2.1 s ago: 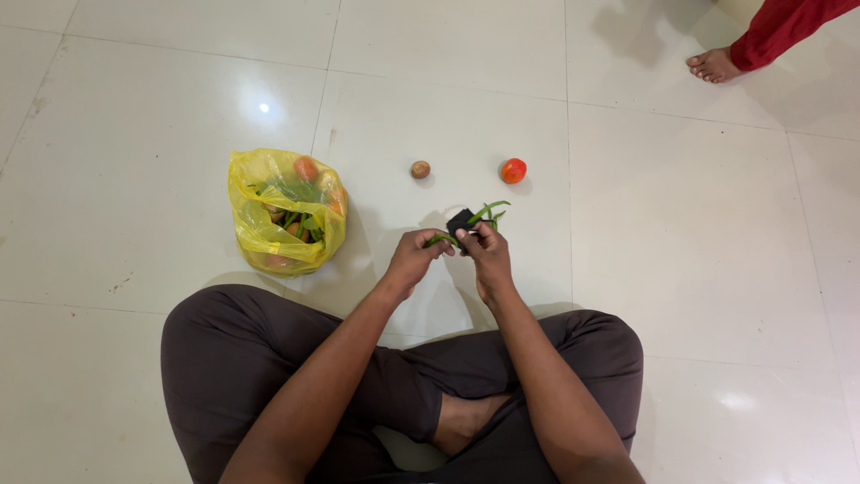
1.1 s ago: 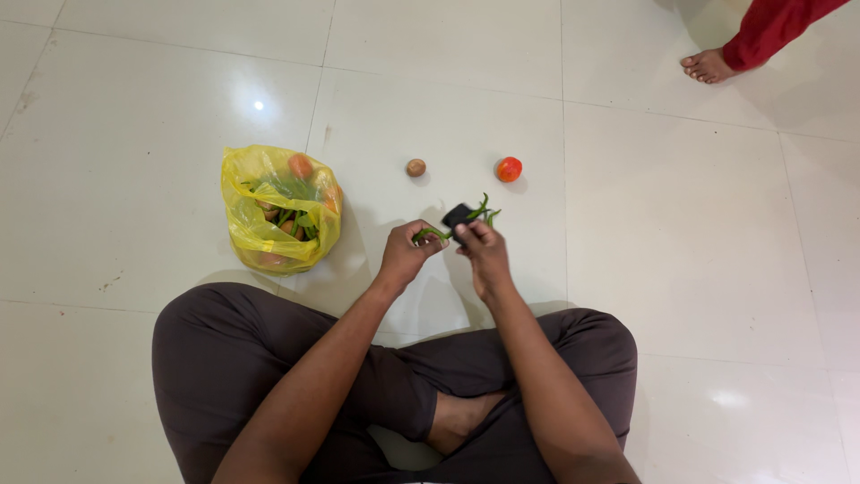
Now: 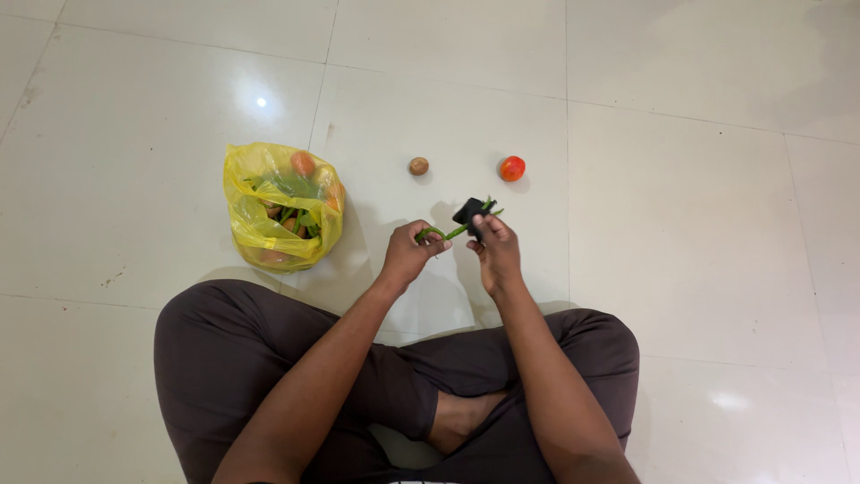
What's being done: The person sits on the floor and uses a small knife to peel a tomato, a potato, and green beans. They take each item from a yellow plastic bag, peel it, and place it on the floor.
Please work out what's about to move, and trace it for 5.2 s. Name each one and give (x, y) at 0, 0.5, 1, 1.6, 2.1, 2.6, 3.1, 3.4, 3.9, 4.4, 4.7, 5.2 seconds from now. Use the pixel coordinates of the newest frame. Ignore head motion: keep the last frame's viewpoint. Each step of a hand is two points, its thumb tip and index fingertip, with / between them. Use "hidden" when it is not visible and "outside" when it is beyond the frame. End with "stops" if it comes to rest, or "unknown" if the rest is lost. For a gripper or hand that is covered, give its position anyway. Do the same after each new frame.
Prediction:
black cloth: (470, 215) (455, 218) (463, 216) (454, 218) (454, 222) (467, 216) (465, 218) (464, 220) (449, 228) (448, 227) (459, 222) (474, 210)
right hand: (475, 221)/(473, 224) (458, 225)/(456, 228) (469, 220)/(468, 226) (459, 226)/(457, 228) (462, 229)/(463, 233) (471, 223)/(473, 229) (469, 223)/(470, 229) (469, 223)/(470, 229) (456, 230)/(456, 234) (454, 230)/(456, 238) (461, 227)/(462, 234) (472, 218)/(471, 222)

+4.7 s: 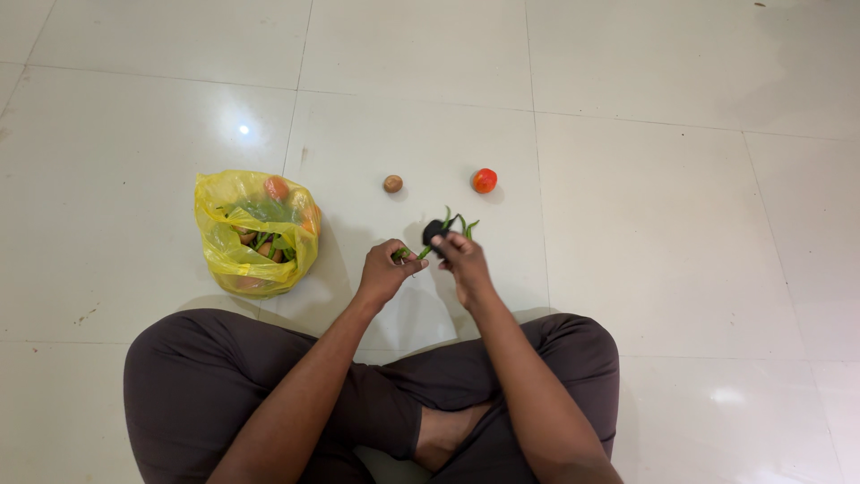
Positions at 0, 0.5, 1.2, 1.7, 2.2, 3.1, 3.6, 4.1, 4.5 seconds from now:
black cloth: (435, 234) (450, 221) (433, 231) (461, 217) (462, 218) (539, 198) (504, 207) (434, 236) (440, 234)
long green chili: (438, 237) (442, 235) (439, 233) (445, 236) (436, 234) (467, 240) (467, 240) hidden hidden
curved green chili: (400, 253) (400, 249) (407, 254) (413, 256) (405, 255) (448, 229) (414, 224) (432, 226) (440, 235)
left hand: (424, 264)/(411, 264) (423, 262)/(409, 262) (423, 261)/(416, 261) (422, 262)/(427, 263) (424, 260)/(419, 263) (453, 252)/(441, 244) (416, 245)/(419, 245) (424, 251)/(416, 251) (417, 260)/(420, 262)
right hand: (438, 239)/(440, 245) (448, 229)/(448, 233) (436, 237)/(437, 242) (460, 222)/(461, 227) (461, 223)/(459, 227) (550, 193)/(543, 192) (516, 207)/(505, 211) (441, 246)/(439, 244) (437, 241)/(436, 243)

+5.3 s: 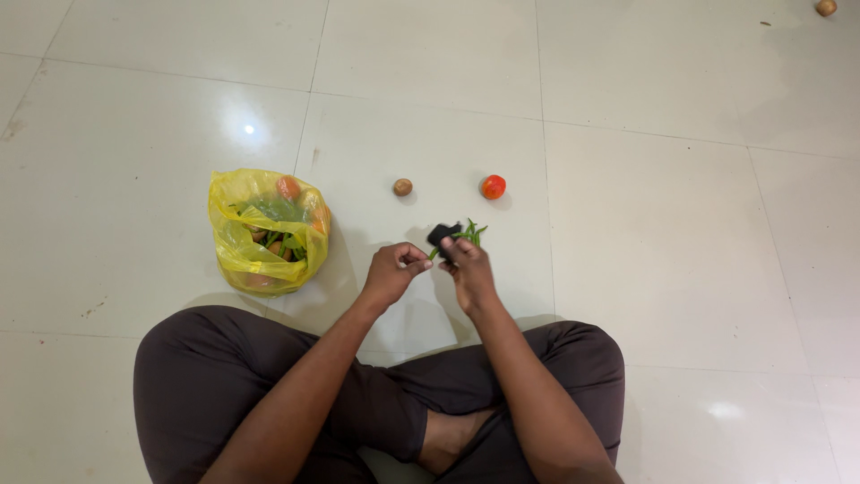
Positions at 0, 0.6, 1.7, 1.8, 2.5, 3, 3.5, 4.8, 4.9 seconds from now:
curved green chili: (442, 245) (444, 247) (445, 241) (446, 239) (443, 243) (443, 248) (447, 243) (457, 232) (457, 231)
left hand: (429, 263)/(424, 263) (427, 268)/(418, 268) (428, 266)/(421, 267) (432, 266)/(424, 265) (449, 384)/(454, 376) (481, 429)/(498, 430) (498, 450)/(519, 451) (441, 355)/(454, 348) (436, 287)/(444, 276)

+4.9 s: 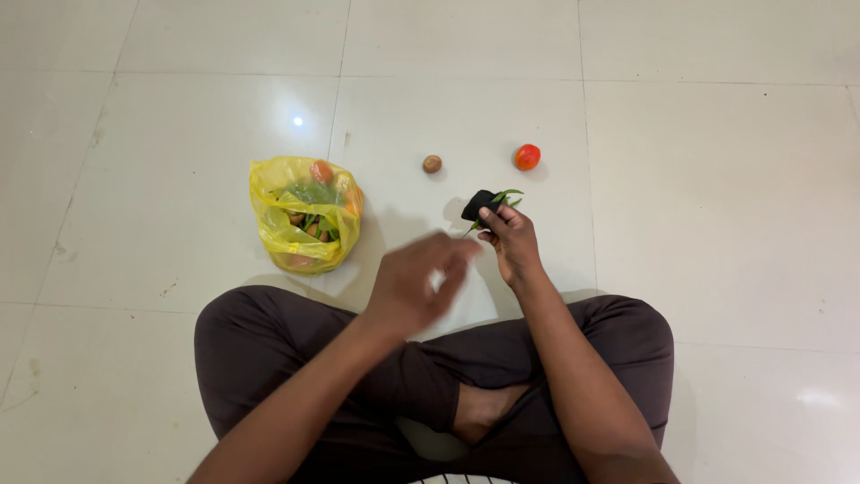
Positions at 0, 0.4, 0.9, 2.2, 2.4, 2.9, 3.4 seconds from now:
black cloth: (478, 206) (471, 215) (477, 215) (458, 225) (466, 216) (526, 188) (570, 178)
curved green chili: (488, 210) (481, 217) (480, 223) (474, 222) (469, 225) (468, 225) (465, 217)
left hand: (460, 268)/(467, 256) (457, 242)/(463, 249) (460, 248)/(459, 252) (459, 251)/(446, 251) (458, 250)/(446, 251) (455, 251)/(454, 252) (472, 237)/(461, 225)
right hand: (483, 212)/(481, 210) (472, 224)/(475, 228) (479, 222)/(478, 220) (463, 230)/(463, 233) (466, 225)/(465, 227) (529, 191)/(527, 194) (577, 176)/(572, 175)

